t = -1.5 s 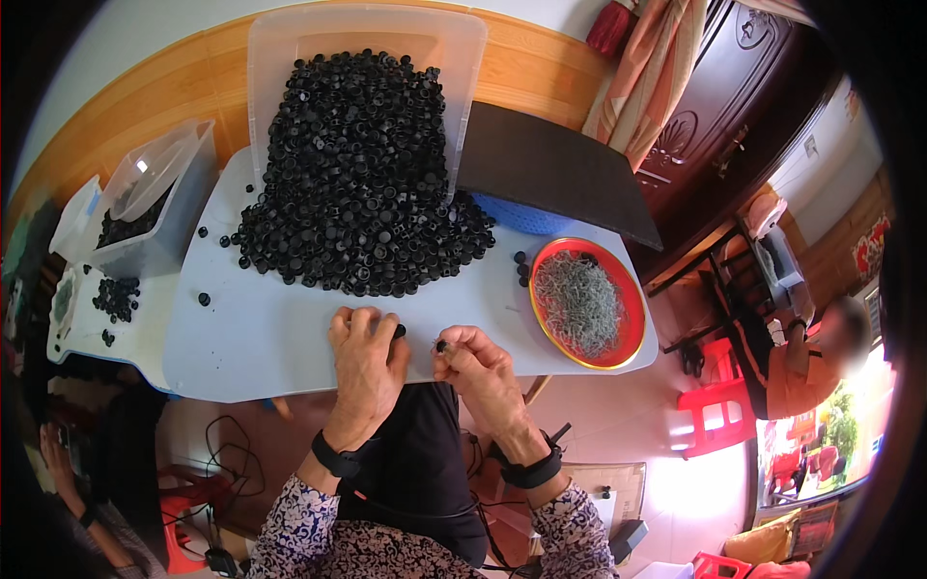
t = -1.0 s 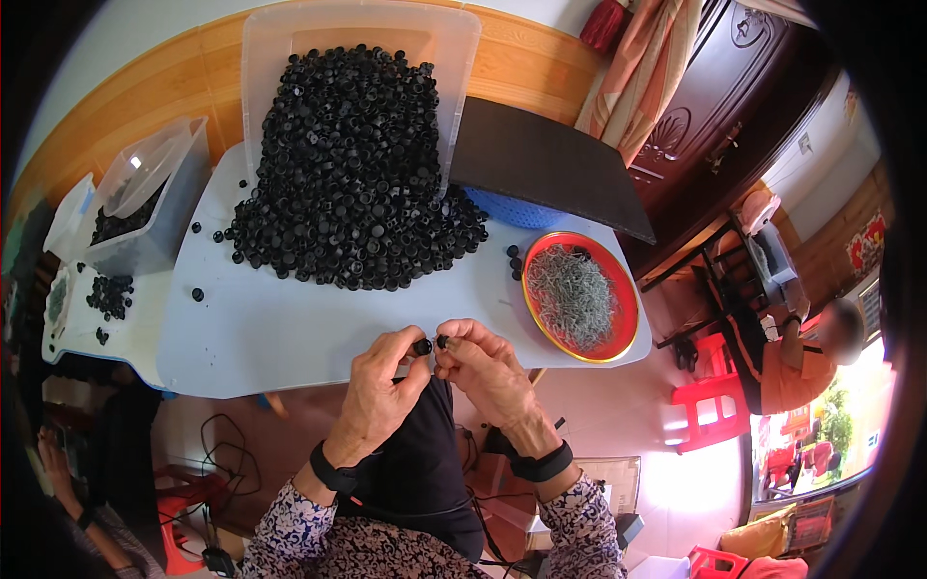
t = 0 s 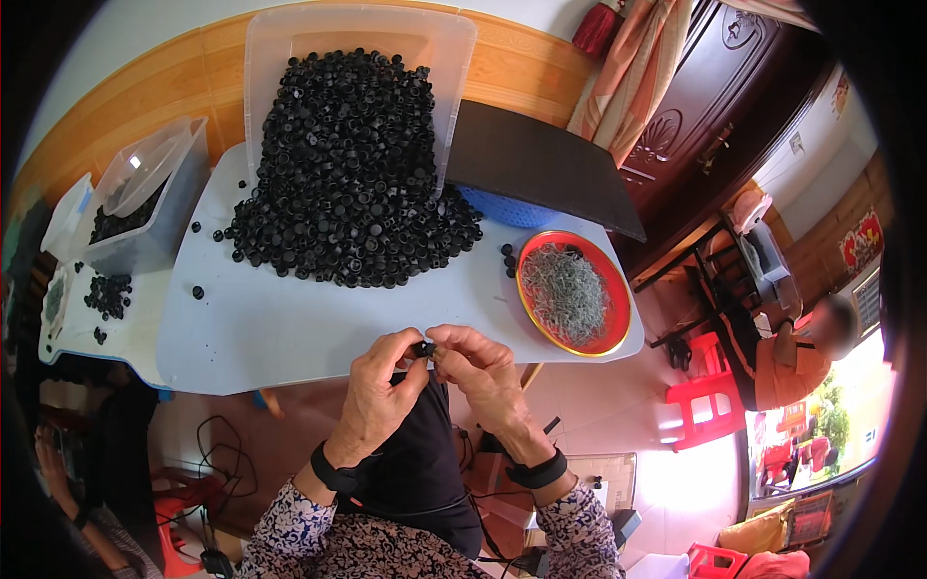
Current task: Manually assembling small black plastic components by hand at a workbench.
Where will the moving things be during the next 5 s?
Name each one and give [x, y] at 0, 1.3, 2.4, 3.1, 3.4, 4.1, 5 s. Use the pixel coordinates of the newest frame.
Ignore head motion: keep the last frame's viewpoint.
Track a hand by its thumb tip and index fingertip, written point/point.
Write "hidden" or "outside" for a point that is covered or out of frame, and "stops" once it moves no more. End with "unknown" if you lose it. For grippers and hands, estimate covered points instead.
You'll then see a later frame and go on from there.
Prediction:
right hand: [440, 352]/[432, 335] [430, 369]/[434, 352] [441, 367]/[439, 347] [449, 362]/[441, 344] [449, 368]/[445, 349] [454, 367]/[449, 349] [444, 368]/[441, 348]

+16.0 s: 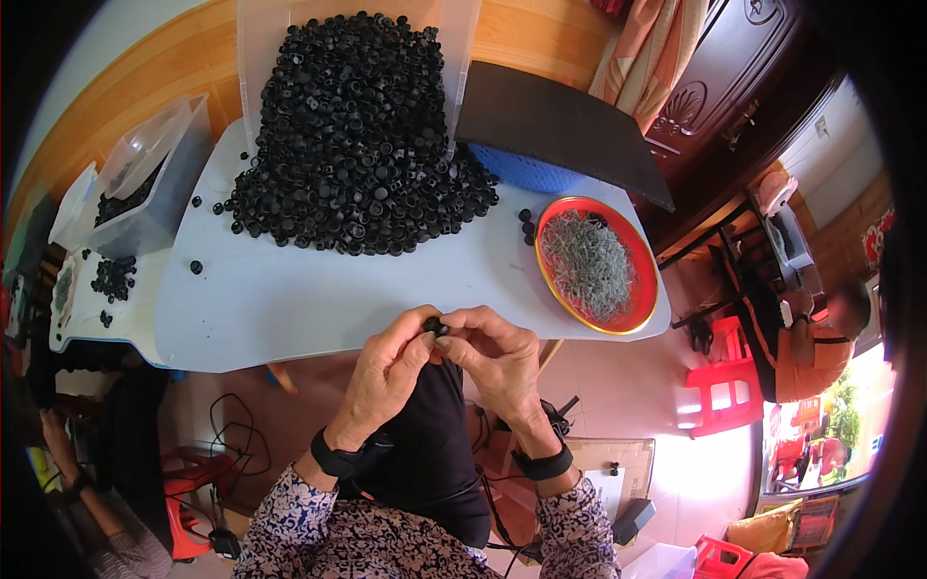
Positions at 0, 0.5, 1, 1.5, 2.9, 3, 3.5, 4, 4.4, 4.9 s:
round black plastic cap: [432, 324] [403, 312] [401, 310] [417, 316] [421, 313] [422, 314] [426, 313] [426, 316] [432, 320] [438, 324]
small black plastic insert: [442, 330] [416, 318] [418, 313] [431, 318] [430, 319] [431, 319] [433, 319] [436, 325] [442, 328] [449, 330]
left hand: [429, 335]/[438, 317] [401, 324]/[411, 300] [402, 327]/[405, 291] [416, 333]/[416, 297] [418, 324]/[427, 297] [418, 326]/[429, 298] [422, 324]/[433, 303] [427, 324]/[434, 312] [429, 331]/[438, 308] [440, 335]/[441, 311]
right hand: [445, 340]/[442, 325] [426, 335]/[414, 306] [421, 323]/[410, 298] [429, 331]/[421, 304] [441, 326]/[438, 312] [439, 325]/[439, 316] [446, 326]/[438, 311] [448, 339]/[442, 319] [449, 341]/[445, 317] [456, 344]/[454, 323]

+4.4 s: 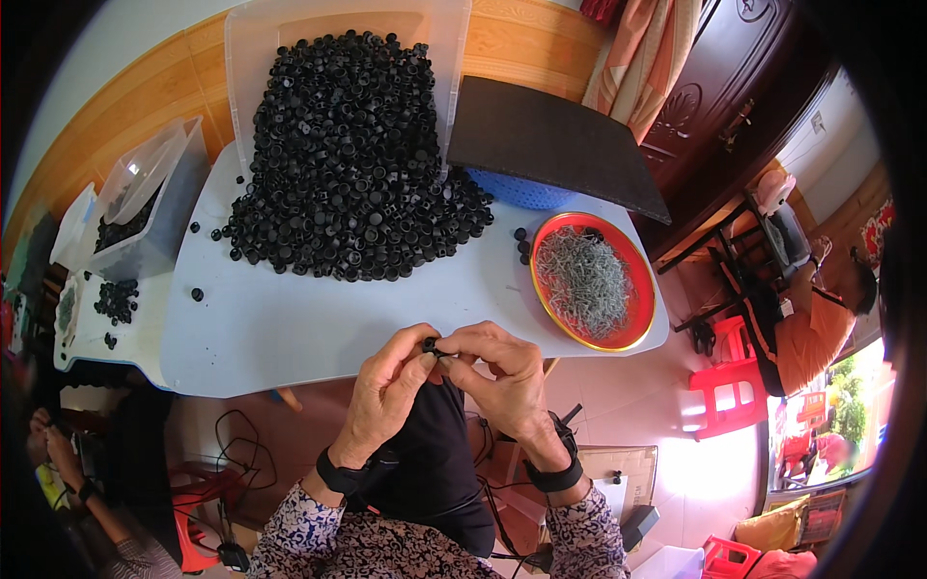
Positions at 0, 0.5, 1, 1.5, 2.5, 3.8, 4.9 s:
round black plastic cap: [430, 345] [436, 350] [433, 345] [430, 341] [435, 346] [443, 355] [442, 360]
left hand: [428, 356]/[436, 333] [438, 360]/[440, 336] [430, 355]/[440, 330] [423, 348]/[436, 326] [435, 355]/[439, 332] [439, 365]/[449, 343] [444, 373]/[447, 344]
right hand: [447, 365]/[443, 343] [455, 368]/[452, 347] [455, 363]/[451, 342] [455, 359]/[448, 337] [450, 365]/[455, 347] [458, 372]/[455, 358] [453, 376]/[450, 349]

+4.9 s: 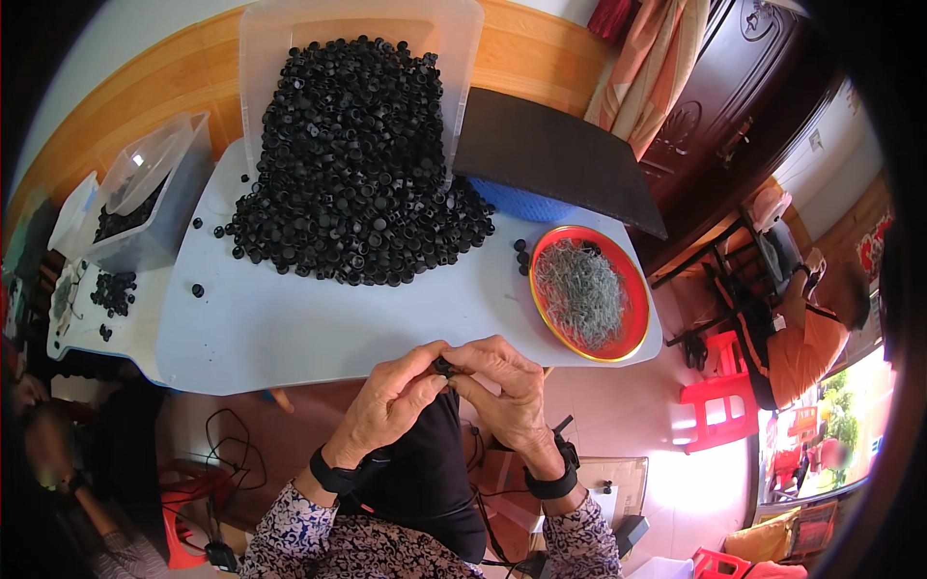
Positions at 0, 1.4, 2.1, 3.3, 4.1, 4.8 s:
left hand: [443, 378]/[446, 350] [397, 304]/[415, 321] [407, 298]/[427, 311] [413, 292]/[428, 312] [421, 287]/[439, 309] [410, 285]/[433, 297]
right hand: [451, 381]/[449, 354] [418, 309]/[413, 305] [416, 318]/[415, 309] [416, 312]/[422, 291] stops

